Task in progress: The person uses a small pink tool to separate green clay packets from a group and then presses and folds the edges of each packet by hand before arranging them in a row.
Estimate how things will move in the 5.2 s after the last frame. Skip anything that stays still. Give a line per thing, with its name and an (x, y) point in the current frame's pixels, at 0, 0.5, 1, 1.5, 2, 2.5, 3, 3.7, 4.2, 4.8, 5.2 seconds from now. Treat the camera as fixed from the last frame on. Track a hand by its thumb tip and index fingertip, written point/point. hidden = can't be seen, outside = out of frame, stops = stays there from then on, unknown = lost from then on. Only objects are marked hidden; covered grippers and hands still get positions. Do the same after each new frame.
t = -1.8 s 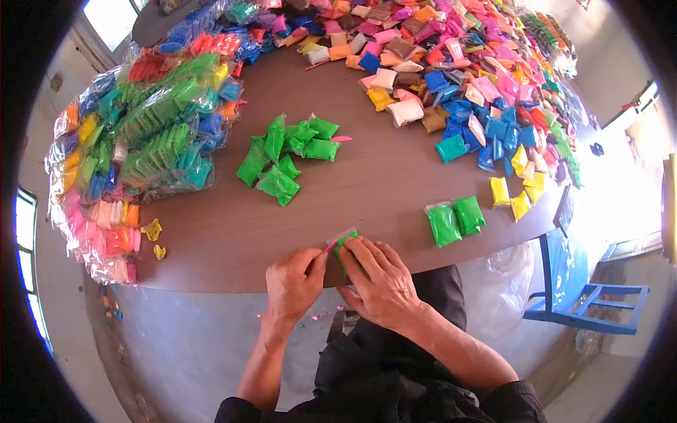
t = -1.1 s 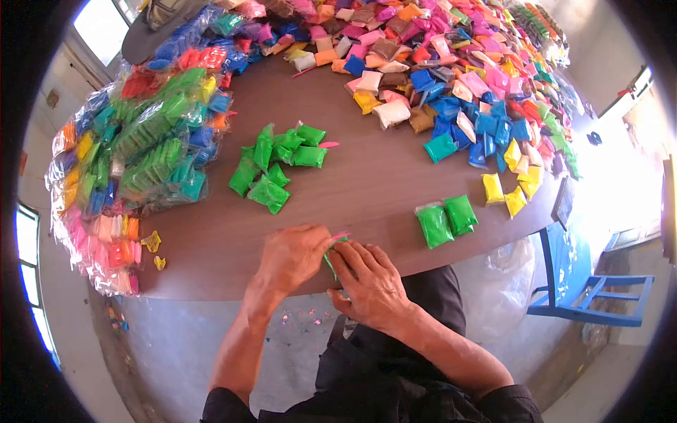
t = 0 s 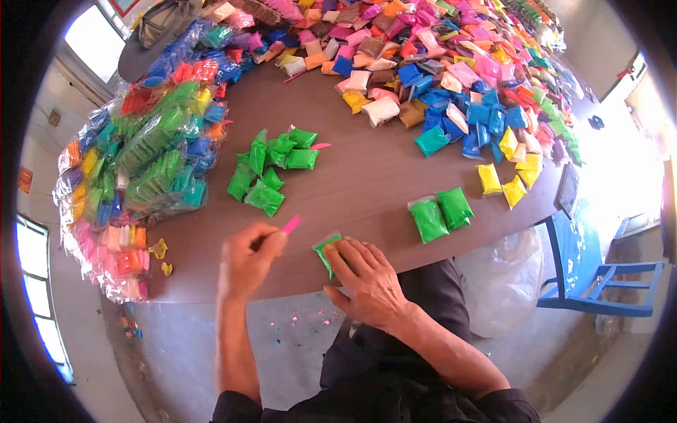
small pink plastic tool: (290, 225) (249, 273) (274, 254) (233, 271) (192, 268) (183, 300) (263, 321) (299, 260) (325, 256) (280, 241) (278, 242)
green clay packet: (331, 254) (333, 255) (333, 255) (333, 255) (333, 255) (333, 255) (333, 255) (330, 255) (332, 256) (334, 252) (390, 230)
left hand: (277, 235)/(275, 241) (243, 283)/(241, 287) (268, 261)/(266, 267) (230, 280)/(228, 286) (196, 272)/(194, 279) (184, 307)/(192, 310) (263, 324)/(264, 332) (300, 270)/(294, 277) (314, 264)/(306, 270) (278, 250)/(275, 260) (277, 251)/(274, 259)
right hand: (332, 288)/(330, 250) (361, 296)/(360, 272) (352, 287)/(351, 262) (355, 284)/(354, 261) (356, 286)/(355, 263) (357, 286)/(354, 265) (354, 285)/(352, 261) (340, 269)/(339, 252) (341, 269)/(339, 253) (336, 274)/(340, 251) (386, 251)/(393, 231)

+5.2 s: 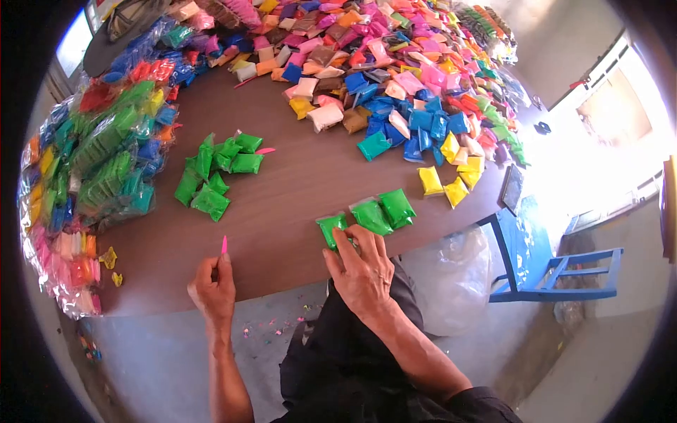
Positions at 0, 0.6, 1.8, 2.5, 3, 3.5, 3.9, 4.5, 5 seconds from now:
small pink plastic tool: (224, 246) (224, 246) (367, 198) (252, 234) (198, 239) stops
green clay packet: (333, 231) (339, 229) (357, 191) (356, 199) stops
green clay packet: (370, 217) (370, 217) (378, 183) stops
green clay packet: (397, 208) (397, 208) (401, 172) (404, 173) stops
green clay packet: (246, 163) (246, 163) (246, 163) (246, 163) (246, 163) (273, 211) (278, 237) stops
left hand: (224, 256)/(221, 265) (224, 256)/(221, 265) (359, 208)/(350, 209) (248, 243)/(243, 249) (195, 247)/(195, 258) stops
right hand: (331, 251)/(337, 231) (368, 237)/(377, 212) (380, 204)/(389, 175) (387, 207)/(397, 177) (262, 193)/(258, 169) (284, 228)/(275, 205) (282, 275)/(278, 232) (274, 286)/(280, 230) (270, 286)/(278, 232)

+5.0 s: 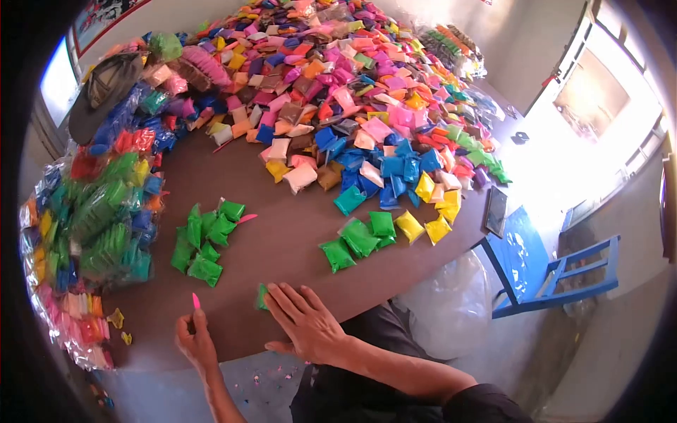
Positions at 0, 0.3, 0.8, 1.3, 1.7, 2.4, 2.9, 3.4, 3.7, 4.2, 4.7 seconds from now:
small pink plastic tool: (197, 302) (196, 301) (196, 302) (195, 300) (213, 304) (262, 299) (252, 288) (248, 306) (239, 310) (252, 310) (260, 298)
green clay packet: (266, 297) (263, 297) (263, 307) (260, 308) (266, 303) (265, 298) (264, 301) (265, 301) (264, 299) (272, 310) (272, 305)
left hand: (195, 310)/(199, 323) (196, 308)/(198, 320) (196, 309)/(198, 321) (195, 308)/(197, 317) (212, 314)/(212, 320) (255, 305)/(252, 304) (248, 293)/(246, 297) (242, 313)/(240, 318) (234, 318)/(234, 323) (248, 319)/(245, 323) (252, 304)/(249, 307)
right hand: (269, 343)/(270, 295) (266, 341)/(266, 294) (271, 345)/(267, 301) (267, 351)/(263, 310) (272, 339)/(263, 308) (274, 328)/(265, 310) (275, 327)/(268, 311) (275, 327)/(269, 309) (274, 324)/(268, 306) (281, 314)/(279, 299) (277, 317)/(276, 305)

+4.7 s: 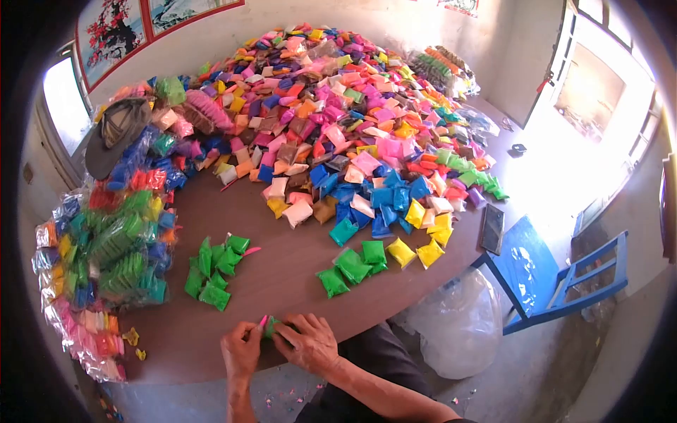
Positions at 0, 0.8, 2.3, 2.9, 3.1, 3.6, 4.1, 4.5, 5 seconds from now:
small pink plastic tool: (263, 321) (261, 327) (267, 320) (266, 332) (258, 330) (253, 333) (257, 331) (256, 337) (260, 339)
left hand: (256, 326)/(254, 329) (256, 334)/(254, 337) (264, 325)/(260, 328) (259, 339)/(256, 342) (253, 339)/(251, 341) (251, 339)/(249, 344) (256, 337)/(253, 341) (254, 343)/(253, 348) (259, 346)/(255, 351)

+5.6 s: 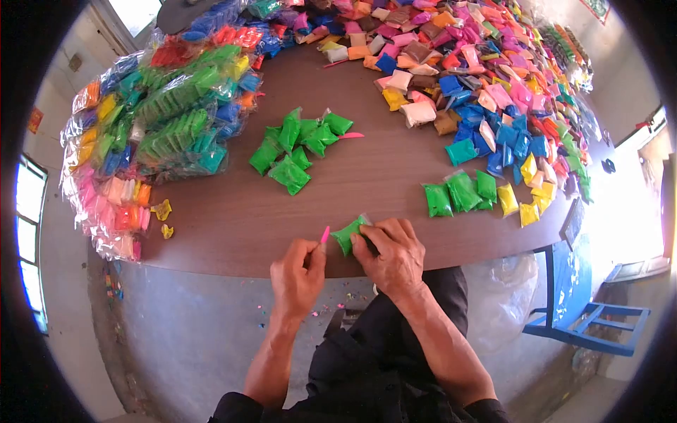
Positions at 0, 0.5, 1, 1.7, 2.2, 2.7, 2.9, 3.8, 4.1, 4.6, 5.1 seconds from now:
small pink plastic tool: (325, 235) (339, 244) (321, 245) (327, 234) (315, 238) (322, 231) (335, 232) (318, 222) (322, 228) (321, 225) (333, 229)
left hand: (321, 245)/(317, 250) (330, 253)/(326, 255) (318, 255)/(315, 259) (318, 238)/(311, 244) (311, 237)/(301, 248) (316, 233)/(306, 241) (331, 233)/(321, 242) (313, 229)/(308, 233) (317, 236)/(312, 240) (319, 232)/(312, 238) (325, 234)/(319, 240)
right hand: (358, 237)/(364, 230) (358, 235)/(364, 231) (357, 241)/(367, 239) (349, 255)/(349, 246) (352, 261)/(348, 249) (351, 258)/(348, 248) (349, 257)/(348, 248) (352, 248)/(352, 239) (353, 245)/(353, 237) (351, 247)/(353, 239) (352, 249)/(352, 242)

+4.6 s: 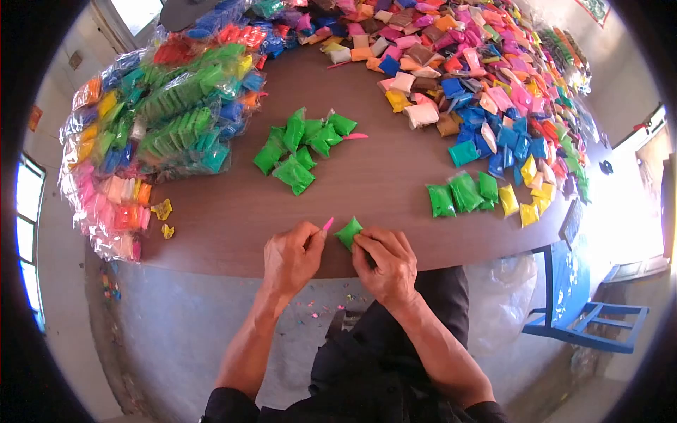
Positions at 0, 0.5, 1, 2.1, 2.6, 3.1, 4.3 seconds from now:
small pink plastic tool: (327, 225) (338, 229) (333, 229) (352, 227) (353, 227) (326, 224) (345, 248)
left hand: (324, 232)/(317, 238) (330, 234)/(324, 240) (327, 237)/(321, 242) (347, 232)/(337, 237) (346, 232)/(337, 234) (321, 235)/(314, 236) (333, 252)/(328, 253)

